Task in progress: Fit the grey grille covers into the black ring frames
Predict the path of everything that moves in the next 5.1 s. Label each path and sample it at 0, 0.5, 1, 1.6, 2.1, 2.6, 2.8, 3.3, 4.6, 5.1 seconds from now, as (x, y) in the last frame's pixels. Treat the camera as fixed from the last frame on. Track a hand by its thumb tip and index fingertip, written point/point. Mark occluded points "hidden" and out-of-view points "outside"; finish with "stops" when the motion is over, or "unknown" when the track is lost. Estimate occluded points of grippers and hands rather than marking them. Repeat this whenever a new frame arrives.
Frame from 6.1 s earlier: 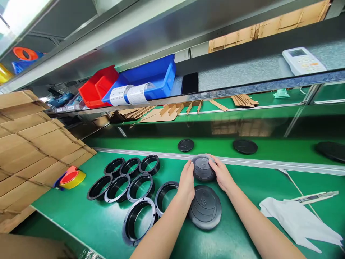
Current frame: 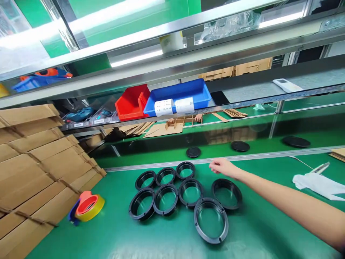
round grey grille cover: (194, 153) (193, 148) (261, 147) (263, 170) (265, 174) (266, 171) (266, 172) (263, 173) (241, 172) (240, 173)
black ring frame: (211, 220) (211, 220) (222, 192) (225, 191) stops
right hand: (210, 166)/(210, 170) (195, 148)/(196, 150) (267, 153)/(268, 160) (283, 173)/(271, 181) (271, 173)/(256, 172) (280, 167)/(263, 170) (281, 167)/(263, 171) (278, 169)/(261, 172) (238, 186)/(234, 163) (234, 172)/(229, 161)

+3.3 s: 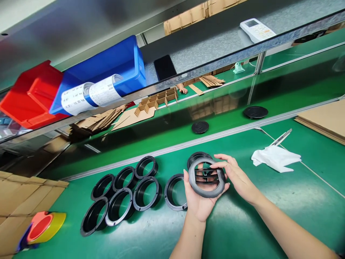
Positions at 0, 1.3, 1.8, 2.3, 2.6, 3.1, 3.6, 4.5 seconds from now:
round grey grille cover: (206, 178) (200, 163) (198, 165) (213, 163) stops
round grey grille cover: (200, 127) (200, 127) (200, 127) (200, 127) (194, 129) (197, 174) (202, 180) (201, 179)
left hand: (186, 170)/(203, 167) (228, 204)/(238, 202) (224, 197)/(235, 199) unknown
right hand: (226, 166)/(212, 169) (197, 178)/(194, 153) (191, 166)/(189, 152) (196, 133)/(198, 135) (192, 125)/(200, 126) (205, 177)/(202, 180) (214, 174)/(202, 168) (218, 178)/(203, 170)

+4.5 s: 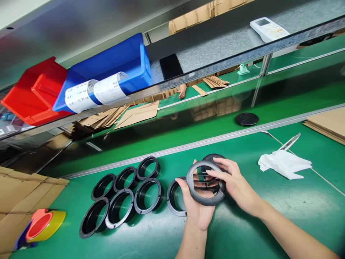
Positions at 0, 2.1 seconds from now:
round grey grille cover: (206, 183) (173, 209)
right hand: (225, 183)/(209, 174) (171, 190)/(174, 190)

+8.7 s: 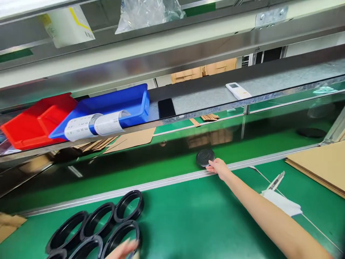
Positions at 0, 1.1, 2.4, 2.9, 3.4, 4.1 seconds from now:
round grey grille cover: (205, 158) (202, 239) (201, 239) (140, 203) (137, 202) (192, 215)
black ring frame: (129, 206) (129, 206) (129, 206) (129, 206) (129, 206) (185, 228)
left hand: (125, 223)/(129, 215) (175, 223)/(196, 211) (177, 220)/(197, 214) (192, 231)/(200, 228) (195, 234)/(203, 232) (166, 225)/(169, 222)
right hand: (207, 161)/(210, 163) (213, 230)/(202, 220) outside/(199, 229) (137, 221)/(141, 188) (131, 218)/(139, 189) (184, 208)/(186, 185)

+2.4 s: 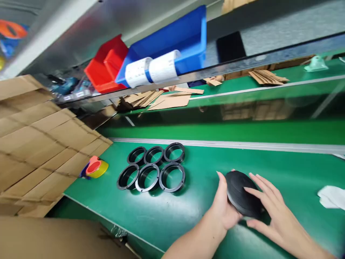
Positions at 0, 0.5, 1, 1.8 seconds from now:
round grey grille cover: (244, 194) (183, 151) (178, 150) (239, 174)
black ring frame: (174, 153) (174, 153) (174, 153) (237, 183)
left hand: (218, 173)/(241, 175) (230, 185)/(239, 185) (234, 188)/(243, 190) (210, 173)/(210, 172)
right hand: (245, 218)/(244, 187) (181, 163)/(183, 139) (174, 159)/(179, 141) (230, 166)/(234, 147)

